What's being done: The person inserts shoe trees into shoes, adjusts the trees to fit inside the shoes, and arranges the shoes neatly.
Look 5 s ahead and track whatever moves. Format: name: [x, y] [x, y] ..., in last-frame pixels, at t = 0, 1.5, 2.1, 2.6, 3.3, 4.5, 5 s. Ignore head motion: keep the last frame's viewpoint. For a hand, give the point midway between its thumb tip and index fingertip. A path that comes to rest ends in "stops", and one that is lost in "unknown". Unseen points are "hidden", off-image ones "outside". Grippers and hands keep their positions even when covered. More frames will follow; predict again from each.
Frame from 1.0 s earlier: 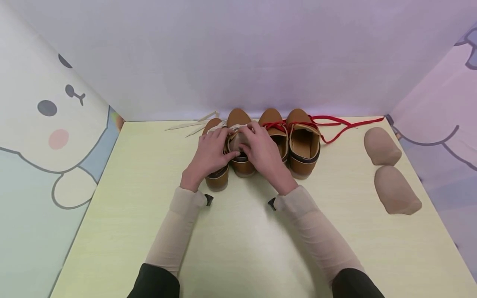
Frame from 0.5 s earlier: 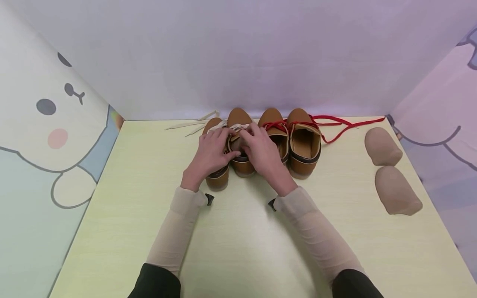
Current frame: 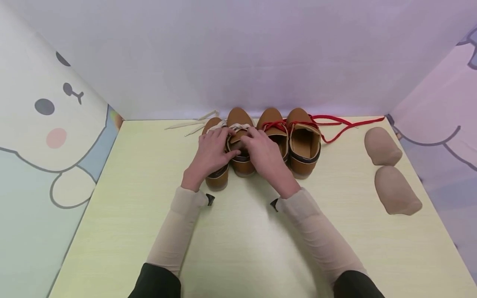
left hand: [236, 143] [237, 142] [236, 143] [236, 141] [250, 138] [286, 145] [287, 144]
right hand: [245, 145] [245, 138] [245, 134] [247, 135] [262, 138] [379, 172] [402, 184]

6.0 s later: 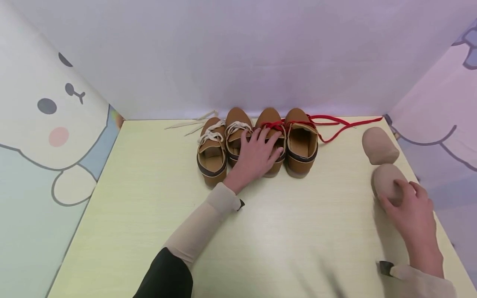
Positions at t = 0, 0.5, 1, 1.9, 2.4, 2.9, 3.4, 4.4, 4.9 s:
beige molded shoe tree: [391, 185] [387, 177] [372, 169] [333, 157] [311, 153] [295, 153] [288, 153] [273, 151] [267, 150]
left hand: [283, 140] [279, 137] [274, 135] [273, 130] stops
right hand: [396, 189] [392, 182] [376, 176] [335, 165] [315, 162] [298, 164] [290, 164] [274, 158] [266, 153]

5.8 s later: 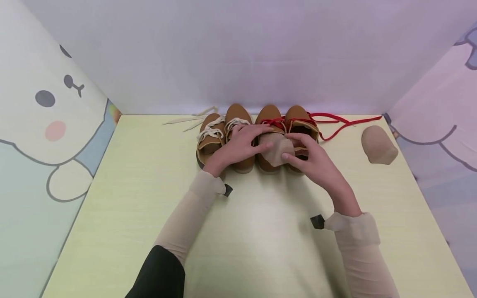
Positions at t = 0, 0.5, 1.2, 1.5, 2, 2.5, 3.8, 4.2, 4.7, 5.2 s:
beige molded shoe tree: [277, 149] [274, 149] [273, 148] [273, 146] [274, 144] [275, 143] [271, 141] stops
left hand: [275, 137] [275, 144] [273, 143] [273, 142] [273, 139] [268, 129] stops
right hand: [286, 145] [283, 146] [281, 145] [280, 143] [280, 140] [276, 139] [269, 137] stops

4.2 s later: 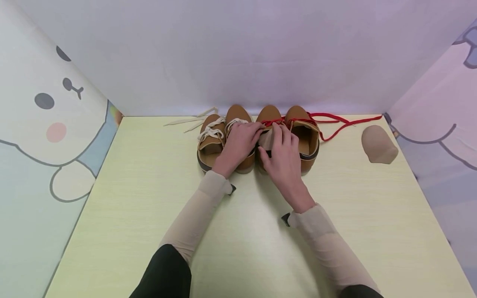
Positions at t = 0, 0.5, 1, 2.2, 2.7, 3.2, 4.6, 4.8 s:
right hand: [268, 136] [267, 135] [267, 135] [275, 152] [273, 161] [273, 161] [273, 135] [273, 137]

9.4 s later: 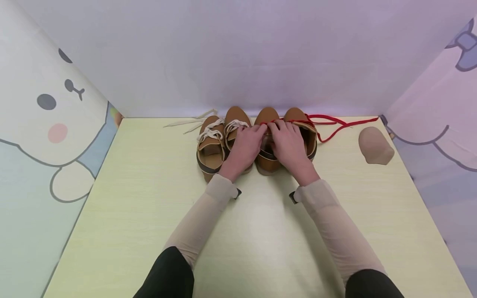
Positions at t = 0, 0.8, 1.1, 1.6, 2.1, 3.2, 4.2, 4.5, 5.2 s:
left hand: [265, 134] [264, 133] [264, 134] [264, 137] [261, 132] [261, 129] [275, 130] [280, 131] [290, 127]
right hand: [271, 132] [272, 127] [270, 125] [272, 127] [275, 128] [274, 129] [304, 137] [322, 138] [356, 142]

